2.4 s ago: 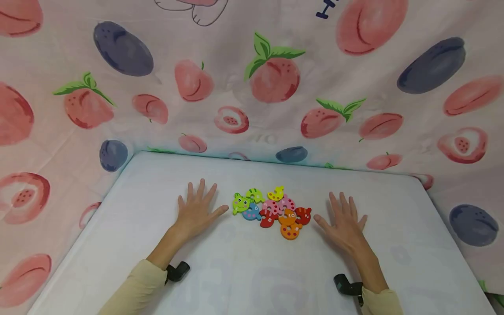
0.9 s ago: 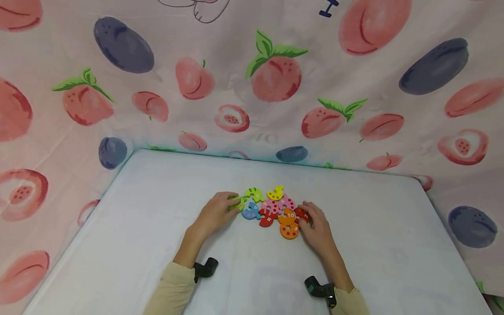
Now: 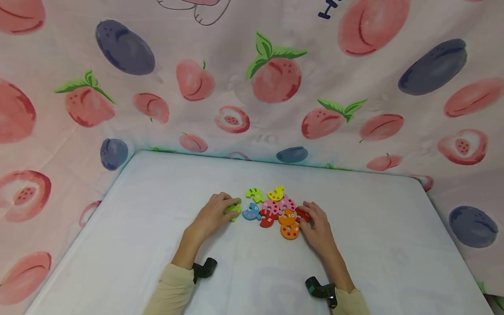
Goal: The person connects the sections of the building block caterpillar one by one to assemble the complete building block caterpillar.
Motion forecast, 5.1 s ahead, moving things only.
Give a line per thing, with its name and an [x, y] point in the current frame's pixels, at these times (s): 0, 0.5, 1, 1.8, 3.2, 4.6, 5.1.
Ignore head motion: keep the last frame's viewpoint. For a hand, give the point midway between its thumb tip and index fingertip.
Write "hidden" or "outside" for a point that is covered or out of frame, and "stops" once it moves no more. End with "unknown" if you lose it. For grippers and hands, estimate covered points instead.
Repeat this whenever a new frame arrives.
green caterpillar head block: [234, 208] [233, 212] [232, 212] [232, 216] [236, 222] [224, 214] [216, 207]
red number 2 block: [303, 214] [303, 214] [303, 214] [305, 212] [302, 209] [269, 214] [228, 213]
left hand: [241, 207] [241, 210] [241, 211] [240, 218] [244, 225] [230, 213] [220, 204]
right hand: [301, 212] [302, 211] [302, 212] [303, 211] [299, 208] [269, 213] [226, 210]

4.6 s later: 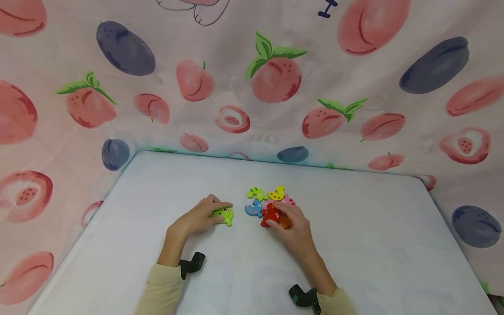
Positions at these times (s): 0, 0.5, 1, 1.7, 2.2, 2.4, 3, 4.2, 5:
green caterpillar head block: [224, 214] [217, 207] stops
red number 2 block: [270, 214] [229, 213] stops
left hand: [231, 213] [221, 204] [220, 203] [221, 203] stops
right hand: [269, 213] [226, 210] stops

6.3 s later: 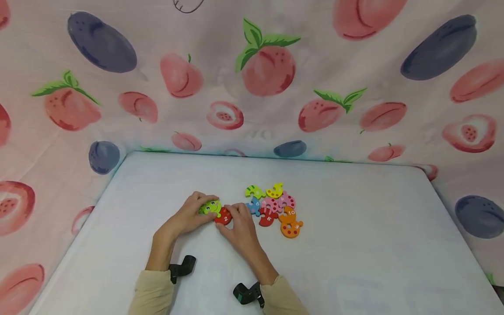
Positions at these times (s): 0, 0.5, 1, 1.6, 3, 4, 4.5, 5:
left hand: [220, 207] [219, 207] [221, 212] [228, 218] stops
right hand: [222, 215] [223, 215] [226, 212] [263, 221] [290, 225] [288, 224] [284, 221] [281, 220]

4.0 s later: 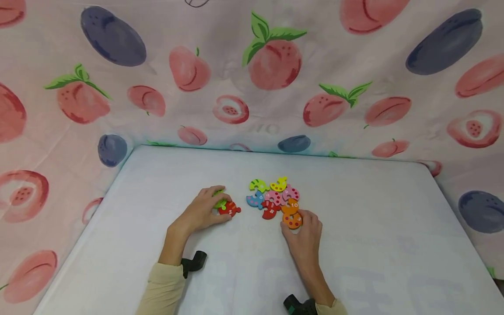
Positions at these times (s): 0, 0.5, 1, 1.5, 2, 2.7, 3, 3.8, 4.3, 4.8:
orange block with red dots: [292, 220] [289, 218] [287, 216] [283, 218] [280, 218] [275, 221] [272, 223] [269, 224] [267, 225] [262, 228]
right hand: [292, 218] [288, 214] [285, 213] [282, 214] [279, 215] [273, 218] [271, 220] [268, 221] [265, 223] [260, 229]

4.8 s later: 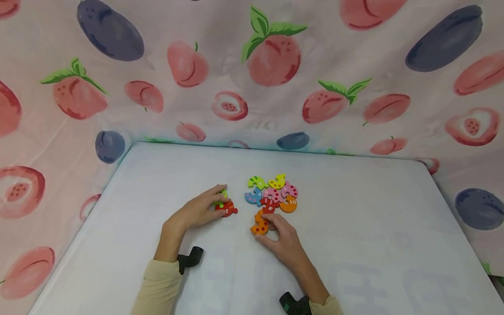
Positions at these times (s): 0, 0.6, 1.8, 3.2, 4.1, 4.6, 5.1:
orange block with red dots: [261, 225] [250, 228] [236, 210] stops
right hand: [258, 226] [248, 227] [235, 210] [235, 212] [251, 203] [273, 194] [276, 196]

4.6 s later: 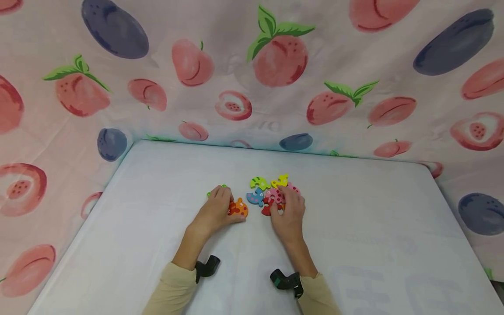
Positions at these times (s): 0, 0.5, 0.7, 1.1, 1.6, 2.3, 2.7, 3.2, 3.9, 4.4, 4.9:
pink dotted block: [294, 190] [294, 190] [294, 190] [292, 190] [292, 194] [292, 194] [296, 191] [297, 192] [293, 198] [296, 198] [285, 198]
right hand: [276, 195] [279, 197] [277, 197] [280, 196] [289, 195] [291, 194] [296, 193] [295, 194] [292, 196] [295, 195] [284, 194]

